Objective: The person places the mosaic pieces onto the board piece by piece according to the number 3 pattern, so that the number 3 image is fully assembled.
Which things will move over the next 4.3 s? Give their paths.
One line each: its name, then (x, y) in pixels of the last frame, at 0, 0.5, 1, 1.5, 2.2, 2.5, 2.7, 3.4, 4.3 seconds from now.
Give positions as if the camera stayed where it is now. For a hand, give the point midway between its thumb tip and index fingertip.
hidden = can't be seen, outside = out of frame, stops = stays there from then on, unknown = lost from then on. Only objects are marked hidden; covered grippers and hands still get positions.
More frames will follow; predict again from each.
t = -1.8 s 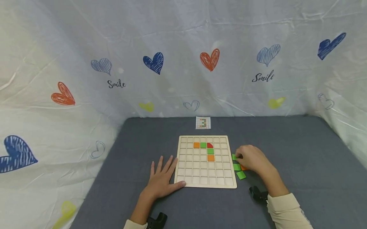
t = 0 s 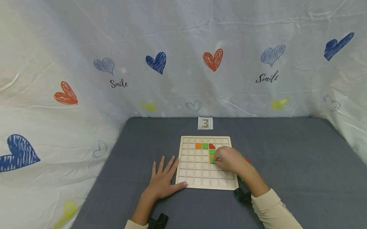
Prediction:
green square tile: (213, 160) (206, 160) stops
green square tile: (239, 168) (239, 168) (239, 168) (239, 168) (239, 169) (239, 168) (239, 167) (238, 164) (222, 165)
right hand: (220, 161) (212, 160) (209, 162) (207, 168) (240, 169) (239, 169) (242, 168) (238, 166) (221, 166)

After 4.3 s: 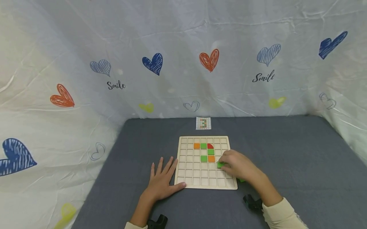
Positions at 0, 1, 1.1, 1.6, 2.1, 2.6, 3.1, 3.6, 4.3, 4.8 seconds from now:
green square tile: (220, 165) (213, 166) stops
right hand: (219, 166) (214, 169) (213, 169) (213, 171) (218, 170) (241, 162) (241, 162) (244, 163) (242, 161) (240, 162)

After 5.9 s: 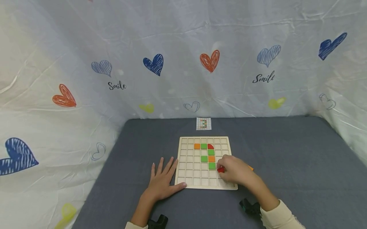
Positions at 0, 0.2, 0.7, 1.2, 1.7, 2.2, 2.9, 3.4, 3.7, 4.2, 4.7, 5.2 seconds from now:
red quarter-circle tile: (221, 170) (219, 171) (214, 172) stops
orange square tile: (251, 168) (251, 168) (251, 168) (251, 168) (251, 168) (249, 168) (246, 167) (244, 165) (242, 164) (234, 164) (220, 166) (212, 171)
right hand: (220, 173) (216, 174) (211, 176) (209, 176) (210, 176) (226, 167) (246, 167) (244, 167) (241, 167) (231, 166) (220, 169) (211, 173)

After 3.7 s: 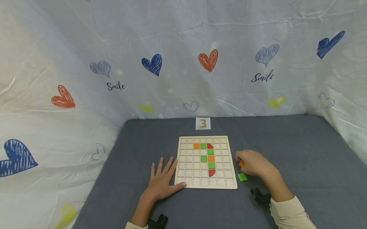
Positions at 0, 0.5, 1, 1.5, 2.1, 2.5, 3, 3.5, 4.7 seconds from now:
orange square tile: (241, 163) (234, 163) (220, 166) (211, 171) (204, 173) (204, 173) (198, 175) stops
right hand: (240, 166) (230, 165) (220, 168) (210, 172) (203, 174) (204, 174) (199, 176) (194, 175) (233, 176)

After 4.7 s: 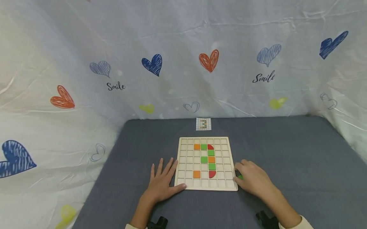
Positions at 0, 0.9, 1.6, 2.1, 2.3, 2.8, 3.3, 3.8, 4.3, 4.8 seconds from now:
green square tile: (240, 177) (241, 179) (242, 176) (242, 175) (242, 174) (235, 169) (225, 170) (217, 173) (209, 175) (205, 174)
right hand: (234, 178) (238, 183) (241, 179) (240, 177) (240, 177) (232, 170) (225, 170) (217, 174) (210, 177) (207, 177)

